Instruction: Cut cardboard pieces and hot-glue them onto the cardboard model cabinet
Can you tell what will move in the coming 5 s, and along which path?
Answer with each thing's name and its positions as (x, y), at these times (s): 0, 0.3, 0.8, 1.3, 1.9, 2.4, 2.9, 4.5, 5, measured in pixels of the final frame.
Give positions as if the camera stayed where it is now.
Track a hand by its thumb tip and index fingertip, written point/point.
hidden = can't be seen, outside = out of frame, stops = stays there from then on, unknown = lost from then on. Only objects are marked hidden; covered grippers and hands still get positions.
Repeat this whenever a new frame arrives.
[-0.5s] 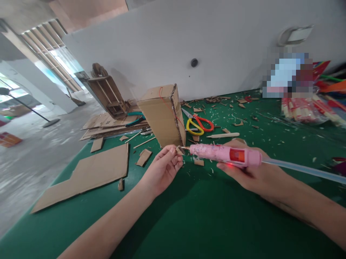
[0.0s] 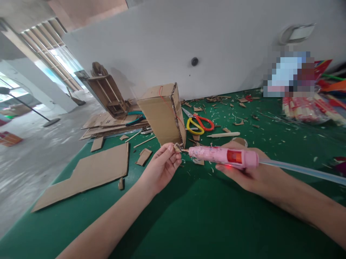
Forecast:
pink hot glue gun: (227, 156) (229, 155) (227, 155) (229, 154) (227, 152) (258, 106) (272, 105) (248, 115) (246, 117)
small folded cardboard piece: (177, 149) (180, 151) (176, 148) (178, 149) (178, 149) (188, 155) hidden (202, 159) (196, 165)
left hand: (173, 147)/(173, 147) (176, 148)/(175, 148) (173, 146)/(172, 146) (175, 147)/(173, 147) (174, 147)/(173, 147) (186, 157)/(187, 156) (202, 156)/(203, 160) (199, 160)/(202, 162) (193, 163)/(198, 166)
right hand: (217, 165)/(217, 162) (218, 164)/(216, 160) (218, 165)/(217, 161) (219, 163)/(215, 157) (218, 159)/(216, 154) (241, 114)/(241, 127) (254, 110)/(250, 116) (239, 122)/(241, 122) unknown

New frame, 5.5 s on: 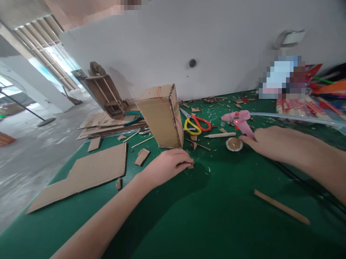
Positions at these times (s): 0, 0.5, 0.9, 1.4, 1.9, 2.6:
small folded cardboard piece: (191, 164) (186, 155) (179, 153) stops
small cardboard rectangle: (191, 166) (185, 159) (179, 156) stops
short cardboard strip: (142, 157) (142, 157) (142, 157) (142, 157) (140, 158) (158, 156)
small bent cardboard scrap: (195, 146) (195, 146) (197, 141) (202, 132) (200, 141) (196, 155)
left hand: (192, 165)/(194, 166) (183, 158)/(187, 156) (176, 154)/(179, 154) (173, 151)/(178, 150) (145, 157)/(141, 155) (161, 151)/(163, 147)

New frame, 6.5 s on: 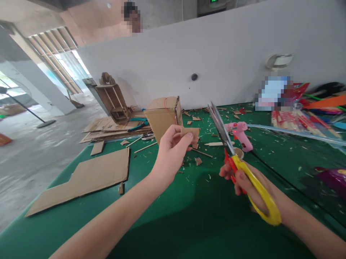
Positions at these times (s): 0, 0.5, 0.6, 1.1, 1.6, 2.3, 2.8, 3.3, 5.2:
red and yellow scissors: (237, 163) (228, 167) (227, 166) (221, 165) (221, 165) (229, 162) (223, 166) (222, 167) (227, 155)
short cardboard strip: (190, 134) (186, 124) (186, 125) (187, 129) (187, 130) (187, 133) (186, 125) (187, 130) (188, 137)
left hand: (193, 133)/(189, 137) (188, 127)/(187, 130) (187, 127)/(186, 132) (190, 131)/(189, 136) (192, 132)/(189, 138) (190, 132)/(185, 134) (187, 128)/(186, 131) (192, 132)/(190, 137) (189, 133)/(182, 138)
right hand: (232, 169)/(223, 171) (221, 180)/(215, 172) (221, 178)/(215, 171) (216, 175)/(213, 171) (212, 171)/(221, 176) (222, 170)/(220, 173) (217, 175)/(217, 175) (216, 178)/(214, 172) (219, 161)/(228, 168)

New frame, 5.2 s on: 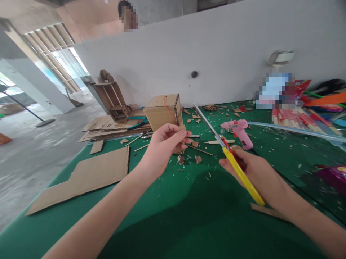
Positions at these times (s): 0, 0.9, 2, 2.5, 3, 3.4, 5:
red and yellow scissors: (228, 153) (199, 127) (202, 129) stops
small folded cardboard piece: (181, 160) hidden hidden (187, 161) (171, 155) (171, 156) hidden
small cardboard rectangle: (181, 162) hidden hidden (186, 163) (171, 158) (171, 157) hidden
short cardboard strip: (188, 135) hidden (193, 168) stops
small bent cardboard scrap: (198, 159) (198, 159) (198, 162) (237, 237) (243, 158) (192, 166) (184, 152)
left hand: (188, 130)/(182, 135) (181, 166)/(189, 163) (185, 169)/(193, 156) (181, 160)/(188, 159) (166, 156)/(171, 154) (191, 171)/(196, 164) (182, 154)/(181, 150)
right hand: (219, 159)/(228, 165) (201, 130)/(205, 130) (199, 165)/(195, 162) (246, 244)/(231, 229) (225, 167)/(219, 158) (194, 168)/(192, 166) (232, 133)/(234, 135)

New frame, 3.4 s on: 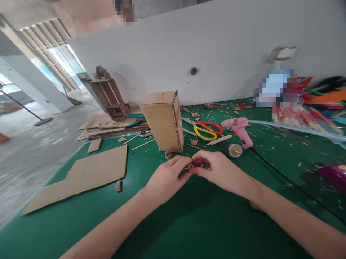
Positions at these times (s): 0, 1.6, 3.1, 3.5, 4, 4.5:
pink hot glue gun: (238, 128) (237, 125) (228, 156) (226, 158) (226, 157) (223, 160)
small bent cardboard scrap: (190, 165) (181, 151) (178, 151) stops
left hand: (189, 171)/(195, 163) (180, 153)/(178, 149) (176, 155)/(174, 151) stops
right hand: (192, 168)/(190, 165) (231, 131)/(233, 133) (215, 167)/(223, 175) (212, 170)/(214, 174) (213, 169)/(211, 172) (209, 172)/(219, 177)

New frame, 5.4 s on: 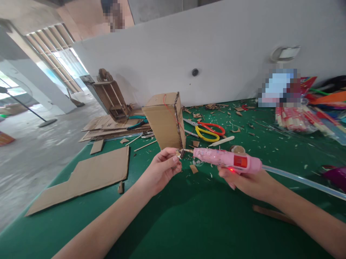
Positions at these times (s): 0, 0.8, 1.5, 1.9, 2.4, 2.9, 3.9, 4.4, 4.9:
pink hot glue gun: (230, 159) (227, 165) (228, 160) (226, 165) (227, 166) (249, 131) (255, 124) (252, 125) (252, 127)
small bent cardboard scrap: (180, 154) (179, 153) (178, 152) (178, 152) (178, 153) (190, 165) (196, 167) stops
left hand: (179, 158)/(176, 154) (179, 157)/(176, 154) (177, 156)/(174, 153) (177, 155)/(174, 152) (178, 156)/(175, 153) (187, 166)/(190, 163) (193, 169)/(203, 166) (192, 174)/(202, 167) (193, 173)/(198, 168)
right hand: (214, 170)/(216, 172) (212, 177)/(220, 180) (213, 171)/(225, 180) (212, 176)/(218, 180) (211, 177)/(220, 182) (234, 135)/(230, 145) (243, 125)/(241, 125) (241, 128)/(252, 137) (245, 142)/(260, 151)

